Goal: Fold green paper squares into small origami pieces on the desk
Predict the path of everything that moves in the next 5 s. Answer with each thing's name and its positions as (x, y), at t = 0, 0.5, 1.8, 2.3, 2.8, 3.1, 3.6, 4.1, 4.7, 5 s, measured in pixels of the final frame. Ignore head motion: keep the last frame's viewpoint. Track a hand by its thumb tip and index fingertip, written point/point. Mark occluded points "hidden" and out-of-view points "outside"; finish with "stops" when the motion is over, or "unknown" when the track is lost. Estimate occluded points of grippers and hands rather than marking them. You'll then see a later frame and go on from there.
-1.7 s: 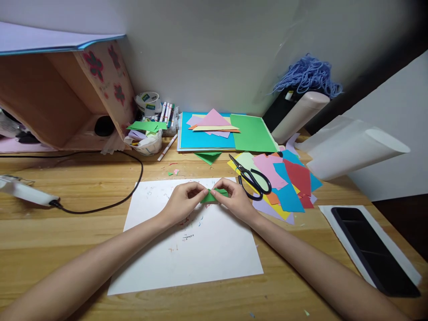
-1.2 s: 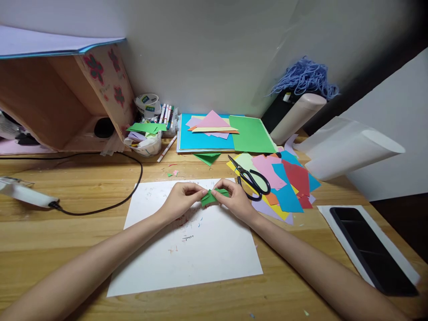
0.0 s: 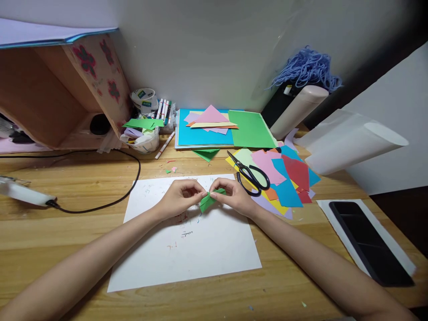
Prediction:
right hand: (211, 194)/(212, 195) (210, 193)/(214, 194) (210, 194)/(213, 195) (210, 194)/(213, 195) (211, 190)/(213, 192) (212, 188)/(216, 190) (210, 191)/(210, 188) (216, 194)/(204, 187) (218, 189)/(204, 183) (210, 189)/(213, 190)

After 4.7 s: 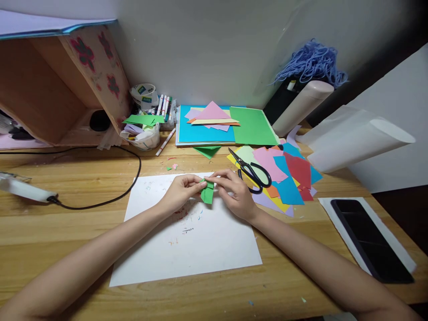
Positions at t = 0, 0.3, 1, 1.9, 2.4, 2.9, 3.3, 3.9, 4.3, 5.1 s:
right hand: (219, 186)/(205, 180) (211, 186)/(214, 187) (212, 184)/(214, 188) (212, 186)/(213, 189) (210, 192)/(213, 191) (211, 187)/(213, 187) (210, 189)/(212, 191) (210, 189)/(212, 192) (211, 188)/(213, 185) (213, 185)/(213, 186)

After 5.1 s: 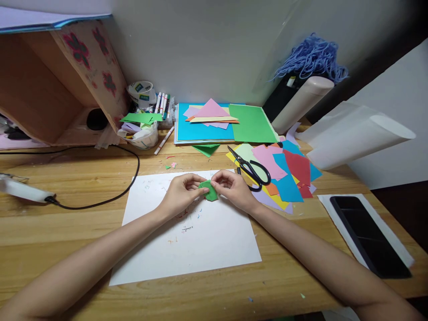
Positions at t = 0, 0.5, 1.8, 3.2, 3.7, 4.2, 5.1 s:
small green origami piece: (209, 191) (207, 189) (206, 189) (207, 194) (205, 186) (208, 179) (209, 185)
left hand: (210, 190)/(207, 185) (207, 185)/(203, 179) (207, 183)/(202, 175) (208, 187)/(206, 177) (204, 181)/(202, 169) (204, 179)/(205, 183) (210, 185)/(214, 188)
right hand: (212, 183)/(212, 184) (212, 182)/(214, 183) (209, 185)/(214, 184) (210, 186)/(216, 189) (208, 188)/(211, 189) (212, 181)/(213, 180) (218, 184)/(206, 175)

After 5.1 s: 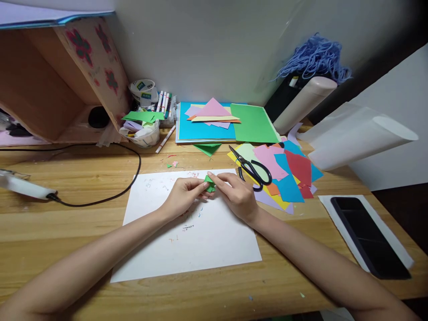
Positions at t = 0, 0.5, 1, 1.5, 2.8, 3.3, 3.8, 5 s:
left hand: (212, 184)/(215, 187) (212, 185)/(215, 187) (209, 181)/(213, 183) (209, 183)/(213, 186) (213, 188)/(209, 197) (212, 187)/(208, 196) (211, 186)/(209, 192) (209, 187)/(205, 190)
right hand: (219, 183)/(208, 174) (218, 184)/(205, 176) (216, 180)/(208, 174) (212, 181)/(214, 182) (211, 186)/(216, 188) (210, 190)/(215, 195) (212, 184)/(215, 193) (210, 187)/(215, 191)

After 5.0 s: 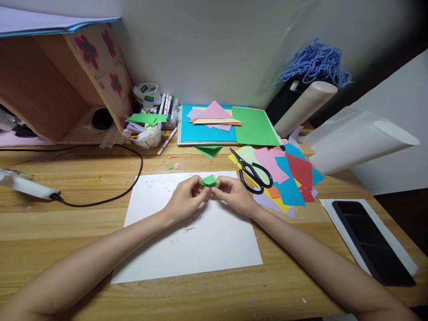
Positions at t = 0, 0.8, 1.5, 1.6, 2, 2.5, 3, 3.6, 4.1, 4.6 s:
small green origami piece: (209, 182) (209, 193) (209, 182) (209, 183) (210, 184) (210, 183) (209, 183) (207, 187) stops
left hand: (210, 189)/(207, 192) (208, 197)/(201, 200) (209, 184)/(206, 189) (209, 185)/(207, 190) (209, 185)/(207, 190) (210, 186)/(207, 190) (211, 188)/(208, 189) (211, 194)/(207, 194) (209, 192)/(201, 193) (208, 193)/(200, 191)
right hand: (211, 189)/(216, 193) (212, 187)/(213, 188) (213, 183)/(215, 185) (213, 184)/(216, 188) (212, 186)/(218, 190) (212, 186)/(218, 190) (211, 186)/(217, 190) (210, 189)/(214, 192) stops

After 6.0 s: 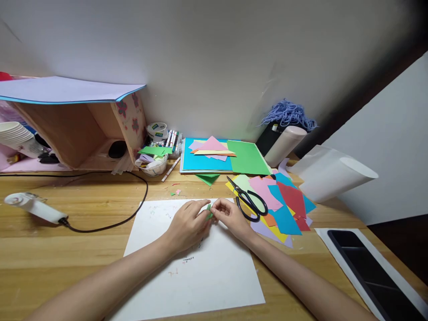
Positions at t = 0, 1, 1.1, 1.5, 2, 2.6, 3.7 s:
small green origami piece: (209, 211) (182, 180) stops
creased green paper square: (209, 178) (209, 178) (209, 178) (207, 177) (208, 177) (214, 174) (205, 205)
left hand: (207, 221)/(211, 216) (177, 181)/(180, 188) (177, 182)/(179, 184) (176, 182)/(179, 179) (174, 184)/(178, 181) (181, 185)/(185, 183) (206, 202)/(210, 205)
right hand: (211, 210)/(214, 212) (215, 203)/(212, 205) (216, 204)/(212, 205) (215, 178)/(215, 179) (214, 171)/(214, 176) (222, 174)/(216, 170) (219, 213)/(208, 206)

